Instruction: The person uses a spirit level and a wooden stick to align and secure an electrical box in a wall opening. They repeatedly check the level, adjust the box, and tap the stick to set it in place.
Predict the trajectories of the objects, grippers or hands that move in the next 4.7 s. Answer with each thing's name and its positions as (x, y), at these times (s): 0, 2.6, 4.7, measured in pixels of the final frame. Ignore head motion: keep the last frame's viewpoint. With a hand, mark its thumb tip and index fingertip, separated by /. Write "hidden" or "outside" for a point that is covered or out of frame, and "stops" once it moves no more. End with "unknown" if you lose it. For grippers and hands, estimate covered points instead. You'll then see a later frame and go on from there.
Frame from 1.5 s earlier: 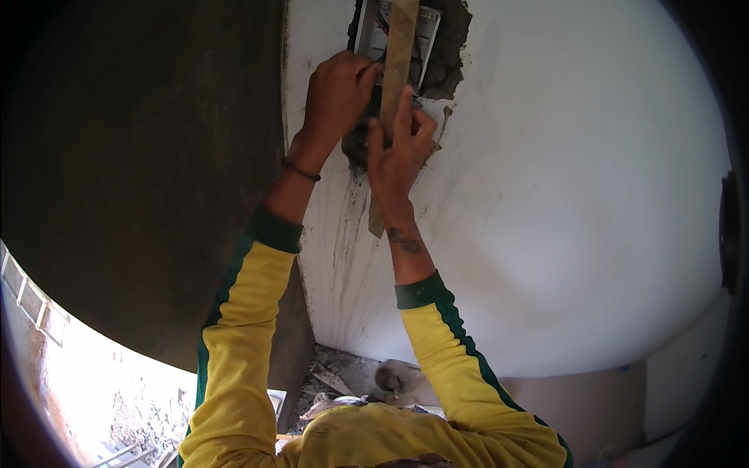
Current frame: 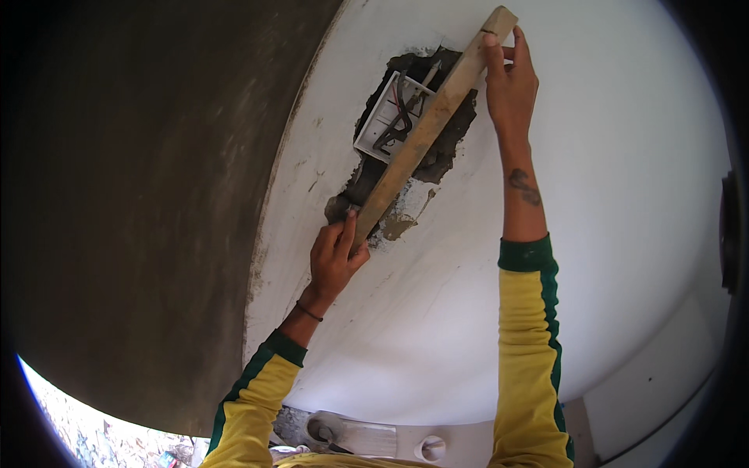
long wooden stick: (438, 115) (416, 111) (372, 108)
left hand: (359, 242)/(355, 211) (334, 220)/(388, 152) (314, 213)/(368, 143)
right hand: (484, 38)/(508, 28) (463, 23)/(488, 15) (385, 369)/(385, 362)

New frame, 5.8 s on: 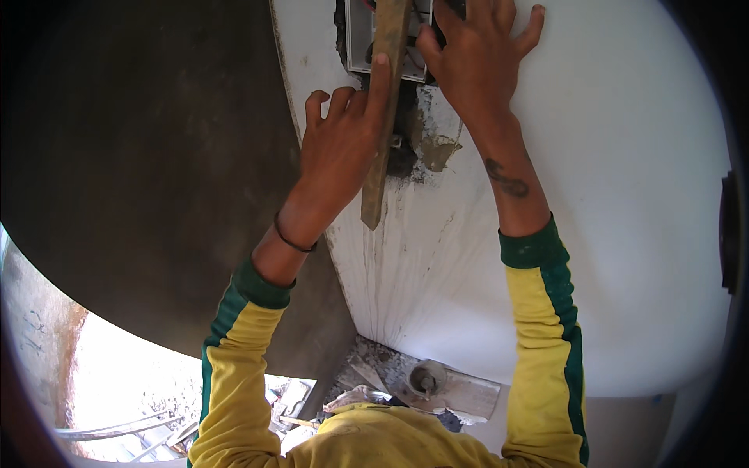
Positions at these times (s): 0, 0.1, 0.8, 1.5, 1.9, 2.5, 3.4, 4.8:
long wooden stick: (390, 41) (396, 37) (586, 94) (612, 102) (621, 112) (635, 127) (477, 9) (443, 13)
left hand: (365, 126)/(381, 59) (379, 140)/(381, 57) (455, 170)/(456, 131) outside outside (386, 3)/outside (382, 62)/(388, 45) (319, 29)/(315, 17)
right hand: (435, 30)/(444, 17) (436, 29)/(444, 12) (530, 145)/(581, 106) (560, 165)/(601, 134) (568, 170)/(607, 140) (576, 174)/(617, 150) (481, 37)/outside (467, 30)/(422, 7)

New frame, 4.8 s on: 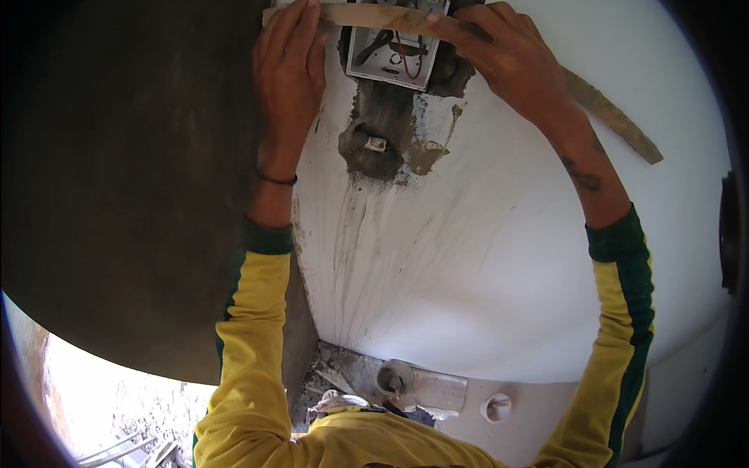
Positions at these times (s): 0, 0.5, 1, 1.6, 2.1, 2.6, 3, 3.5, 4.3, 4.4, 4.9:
long wooden stick: (451, 29) (457, 34) (485, 41) (497, 43) (495, 51) (506, 54) (501, 52) (500, 52) (477, 42) (472, 40) (469, 38)
left hand: (322, 28)/(322, 15) (335, 19)/(332, 5) (336, 25)/(335, 5) (332, 26)/(331, 5) (331, 25)/(331, 7) outside outside outside outside outside (369, 317)/(376, 310)
right hand: (468, 47)/(433, 21) (494, 61)/(460, 28) (511, 65)/(498, 37) (509, 67)/(513, 39) (504, 69)/(511, 41) (494, 68)/(511, 47) (491, 67)/(508, 48) (493, 71)/(507, 50) (504, 66)/(510, 40) (505, 66)/(511, 39) (516, 70)/(519, 39)

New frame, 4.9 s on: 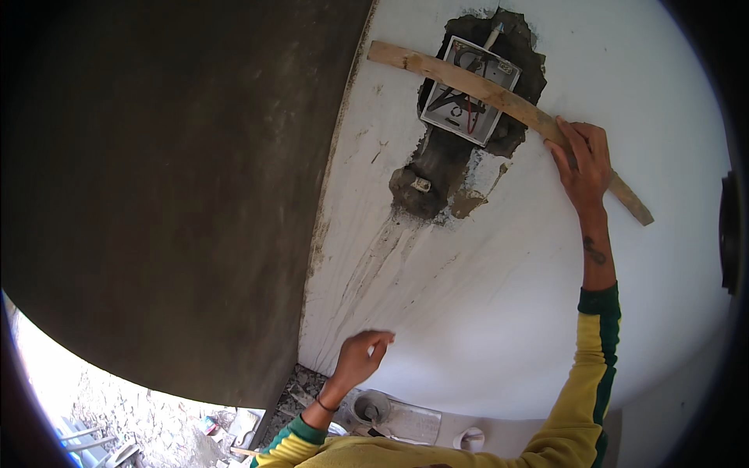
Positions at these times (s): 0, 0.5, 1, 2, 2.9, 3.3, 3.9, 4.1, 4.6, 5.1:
long wooden stick: (517, 108) (521, 109) (503, 246) (399, 427) (308, 429) (260, 422) (246, 416) stops
left hand: (382, 345)/(389, 338) (293, 437)/(289, 437) (296, 445)/(298, 442) (318, 465)/outside outside outside outside outside outside outside
right hand: (548, 141)/(558, 117) (549, 141)/(558, 118) (528, 282)/(539, 261) (428, 428)/(429, 423) (318, 434)/(313, 423) (253, 424)/(251, 414) (250, 420)/(248, 407) (285, 450)/(279, 438) outside outside

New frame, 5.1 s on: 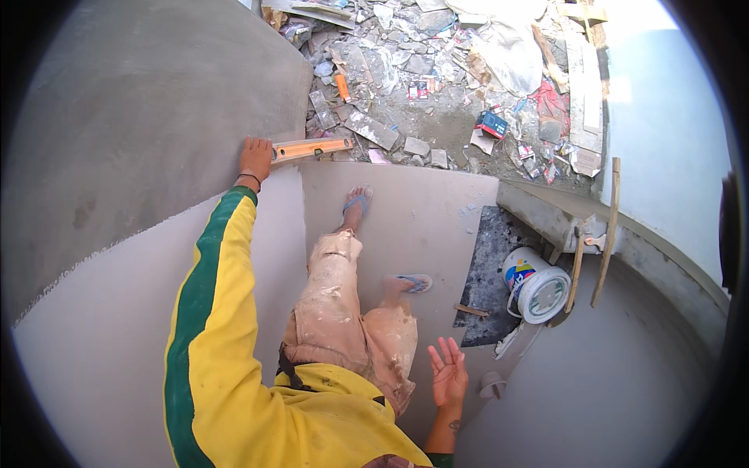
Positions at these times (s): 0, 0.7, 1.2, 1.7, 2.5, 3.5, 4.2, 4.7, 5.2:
orange spirit level: (300, 149) (353, 174) (514, 347) (585, 438) (631, 437) (617, 389) (652, 338) (470, 307) (329, 313)
left hand: (266, 162)/(270, 145) (348, 200)/(347, 186) (525, 411)/(534, 395) (598, 439)/(616, 426) (620, 439)/(640, 430) (596, 378)/(600, 349) (646, 347)/(675, 315) (454, 318)/(451, 299) (336, 322)/(300, 302)
right hand: (455, 357)/(441, 345) (392, 364)/(400, 357) (476, 356)/(518, 358) (592, 452)/(598, 441) (638, 445)/(645, 443) (611, 415)/(630, 402) (500, 366)/(497, 361) (544, 274)/(543, 271) (543, 226)/(542, 226)

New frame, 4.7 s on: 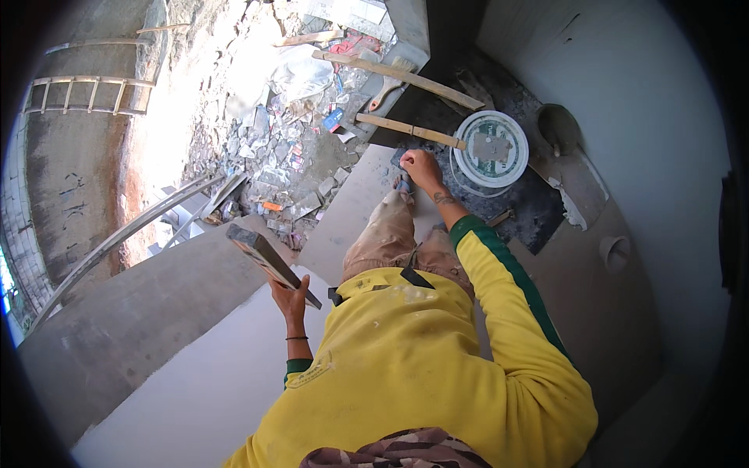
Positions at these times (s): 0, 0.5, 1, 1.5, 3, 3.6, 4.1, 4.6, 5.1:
orange spirit level: (281, 269) (278, 324) (263, 267) (348, 136) hidden hidden hidden hidden hidden
left hand: (306, 277)/(283, 272) (299, 324)/(281, 326) (284, 271)/(265, 262) (371, 177)/(347, 136) unknown
right hand: (402, 163)/(403, 161) (375, 139)/(378, 139) (385, 144)/(388, 145) (521, 261)/(517, 257) unknown

